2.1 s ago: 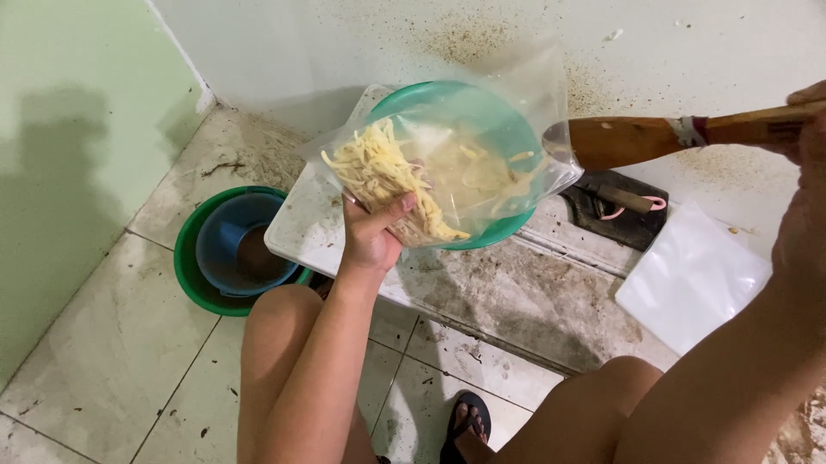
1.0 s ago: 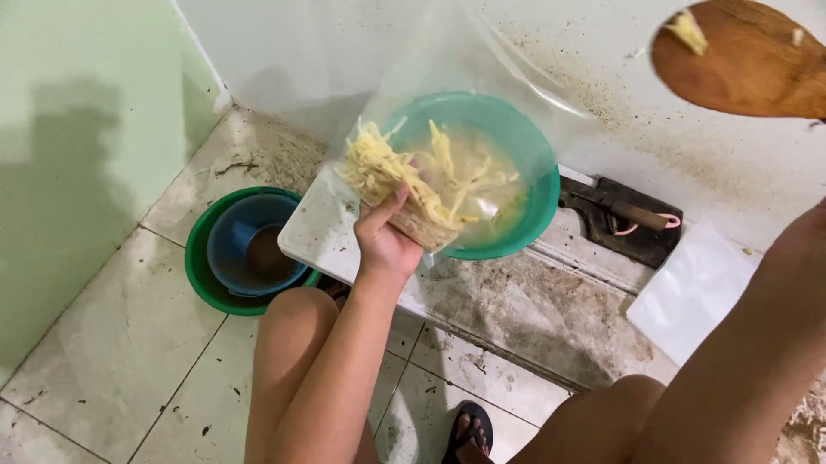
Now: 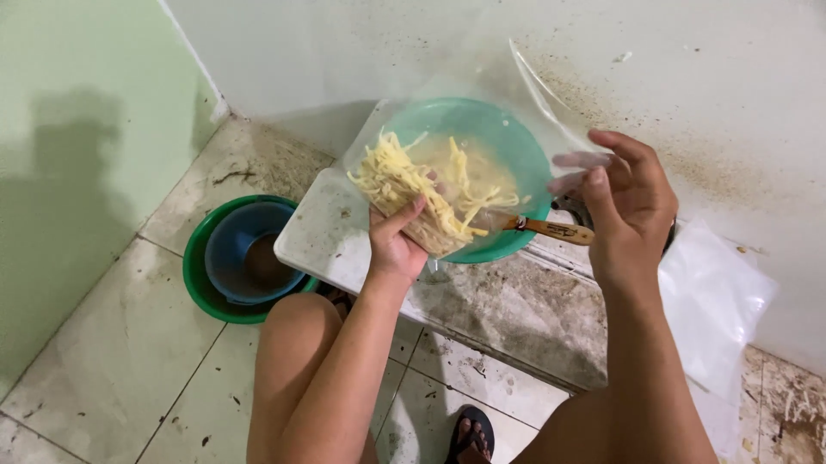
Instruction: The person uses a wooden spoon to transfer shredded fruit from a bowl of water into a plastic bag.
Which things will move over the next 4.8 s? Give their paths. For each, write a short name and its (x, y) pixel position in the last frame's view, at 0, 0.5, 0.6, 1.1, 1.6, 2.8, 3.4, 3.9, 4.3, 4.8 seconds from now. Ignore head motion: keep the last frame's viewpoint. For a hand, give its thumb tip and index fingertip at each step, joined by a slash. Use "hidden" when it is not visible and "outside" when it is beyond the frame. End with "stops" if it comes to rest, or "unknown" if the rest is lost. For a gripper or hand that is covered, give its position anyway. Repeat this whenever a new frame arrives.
clear plastic bag with shredded fruit: (458, 161) (463, 153) (465, 152) (465, 160) (466, 173) (516, 186) (489, 169) (389, 139) (396, 131) (403, 141)
wooden spoon: (523, 223) (523, 223) (523, 223) (523, 223) (523, 223) (523, 223) (523, 223) (520, 225) (532, 198) (574, 201)
left hand: (417, 205)/(405, 174) (420, 202)/(424, 180) (421, 199)/(427, 178) (416, 199)/(405, 169) (416, 203)/(420, 178) (416, 198)/(461, 186) (396, 175)/(417, 207) (296, 156)/(308, 136) (303, 145)/(316, 136) (318, 152)/(342, 149)
right hand: (589, 169)/(597, 140) (589, 140)/(578, 149) (584, 141)/(588, 140) (570, 175)/(566, 156) (555, 205)/(561, 183) (597, 163)/(604, 163) (707, 123)/(653, 140) (538, 227)/(563, 232) (554, 204)/(558, 194) (599, 193)/(599, 185)

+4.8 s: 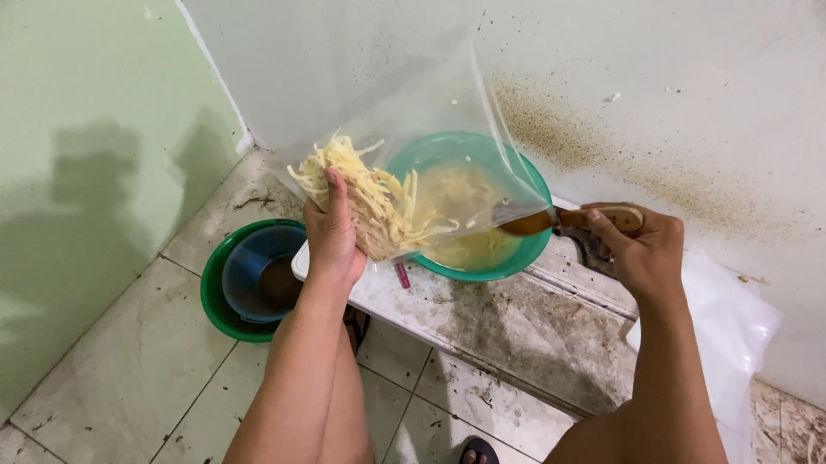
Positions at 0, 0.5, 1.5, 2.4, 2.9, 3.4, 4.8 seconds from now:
clear plastic bag with shredded fruit: (407, 168) (417, 179) (443, 195) (459, 196) (455, 195) (458, 194) (360, 157)
wooden spoon: (561, 219) (672, 147) (593, 180) (555, 201) (606, 198) (595, 199) (537, 199)
left hand: (330, 177)/(351, 175) (340, 177)/(360, 186) (375, 189)/(393, 189) (397, 201)/(405, 193) (400, 202)/(404, 188) (401, 203)/(403, 187) (288, 160)/(319, 142)
right hand: (590, 214)/(589, 207) (783, 167)/(763, 176) (688, 159)/(681, 165) (636, 172)/(628, 173) (708, 176)/(689, 173) (685, 179)/(679, 177) (563, 212)/(560, 205)

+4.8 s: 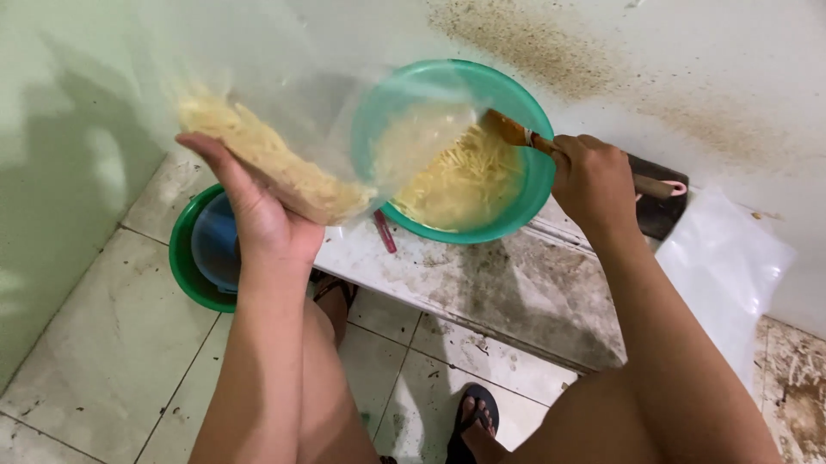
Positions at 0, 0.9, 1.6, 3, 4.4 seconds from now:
clear plastic bag with shredded fruit: (297, 110) (288, 123) (326, 127) stops
wooden spoon: (529, 138) (494, 179) (481, 190) (487, 198) (486, 200)
left hand: (184, 128)/(243, 93) (170, 139)/(234, 90) (200, 155)/(277, 109) (203, 157)/(276, 112) (202, 163)/(274, 117)
right hand: (560, 150)/(557, 142) (511, 162)/(523, 174) (509, 177)/(514, 183) (514, 187)/(526, 194) (510, 188)/(514, 192)

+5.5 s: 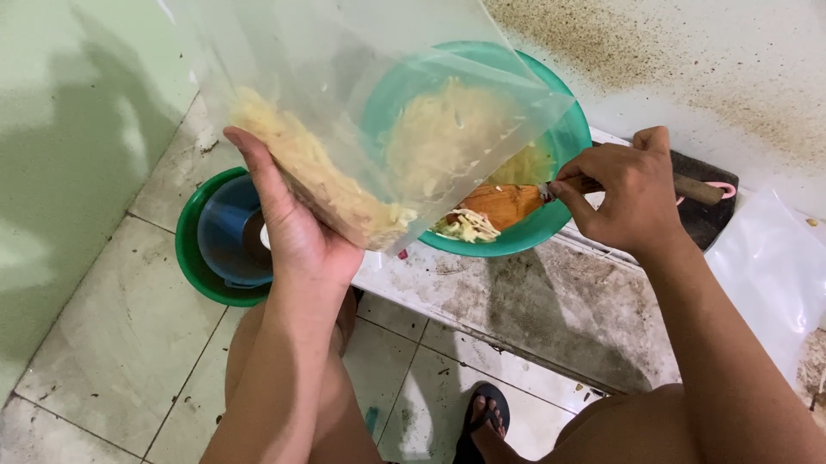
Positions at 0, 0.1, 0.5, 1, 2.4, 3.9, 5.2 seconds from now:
clear plastic bag with shredded fruit: (368, 116) (367, 116) (372, 116) (375, 119) (375, 117) (361, 116) (352, 111)
wooden spoon: (529, 196) (529, 196) (519, 200) (511, 202) (524, 202) (515, 192) (523, 190)
spoonful of shredded fruit: (467, 227) (467, 225) (462, 228) (455, 229) (468, 229) (454, 217) (456, 211)
right hand: (558, 181)/(563, 188) (556, 177)/(563, 188) (544, 180)/(552, 193) (536, 192)/(543, 198) (557, 186)/(562, 194) (541, 183)/(551, 195) (554, 182)/(558, 188)

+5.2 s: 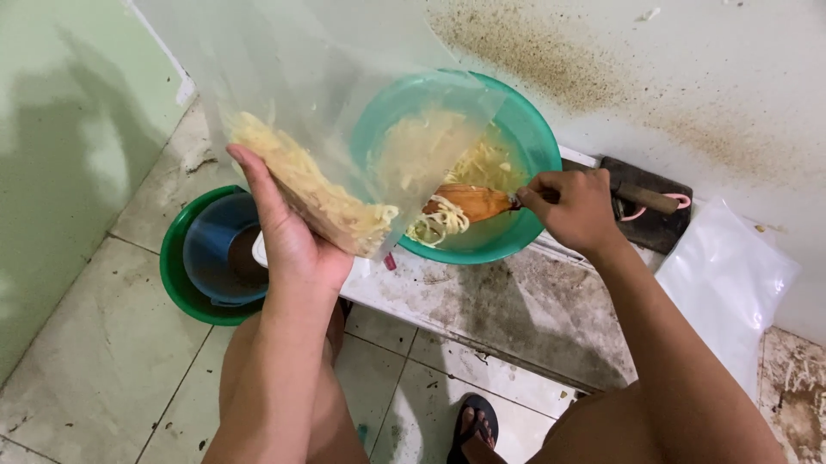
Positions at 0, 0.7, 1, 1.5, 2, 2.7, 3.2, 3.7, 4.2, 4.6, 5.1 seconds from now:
wooden spoon: (499, 201) (503, 191) (503, 209) (495, 210) (497, 209) (515, 195) (534, 193) (541, 187) (504, 209) (494, 209) (529, 189)
spoonful of shredded fruit: (439, 222) (441, 220) (439, 231) (432, 233) (433, 232) (449, 205) (468, 207) (469, 198) (435, 232) (427, 225) (459, 170)
left hand: (235, 162)/(292, 123) (244, 163)/(297, 123) (244, 162)/(300, 123) (244, 162)/(297, 124) (246, 160)/(301, 122) (240, 161)/(296, 122) (244, 159)/(299, 121) (244, 157)/(298, 122) (241, 157)/(299, 122) (223, 129)/(281, 127) (247, 142)/(294, 138)
right hand: (527, 193)/(531, 198) (519, 180)/(536, 188) (526, 195)/(535, 201) (520, 202)/(524, 203) (519, 198)/(527, 202) (535, 184)/(537, 192) (556, 180)/(565, 187) (560, 179)/(569, 182) (523, 192)/(538, 202) (514, 195)/(527, 201) (554, 192)/(549, 197)

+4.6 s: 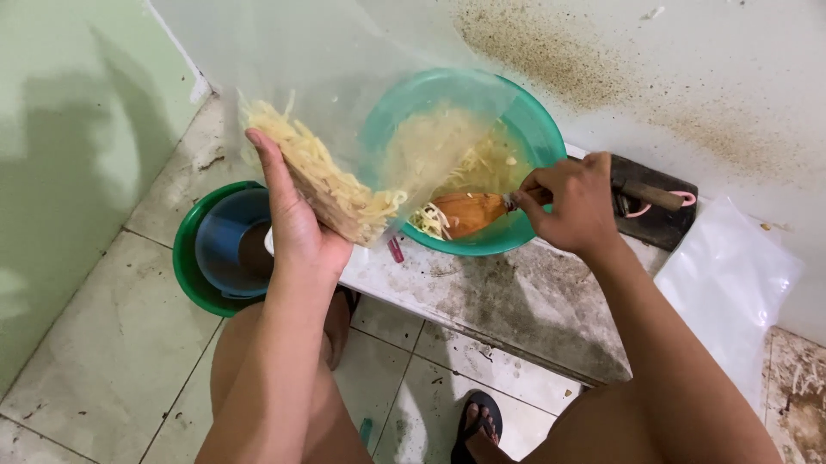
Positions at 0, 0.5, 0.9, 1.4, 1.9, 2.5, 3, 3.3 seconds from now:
clear plastic bag with shredded fruit: (355, 129) (360, 134) (403, 168) (403, 181) (408, 183) (426, 182) (433, 190) (456, 191)
wooden spoon: (496, 206) (530, 187) (550, 182) (584, 162) (659, 134) (656, 140) (638, 152) (586, 180)
spoonful of shredded fruit: (430, 220) (462, 168) (499, 130) (511, 125) (564, 78) (524, 103) (499, 127) (453, 186)
left hand: (242, 117)/(291, 121) (262, 132)/(303, 132) (329, 154)/(345, 164) (338, 173)/(348, 177) (345, 178)/(358, 184) (353, 176)/(378, 186) (357, 175)/(382, 183) (381, 182)/(395, 190)
right hand: (516, 193)/(529, 198) (555, 191)/(549, 195) (583, 223)/(577, 195) (649, 193)/(643, 169) (752, 171)/(730, 154) (773, 163)/(741, 147) (754, 155)/(725, 152) (679, 165)/(668, 156)

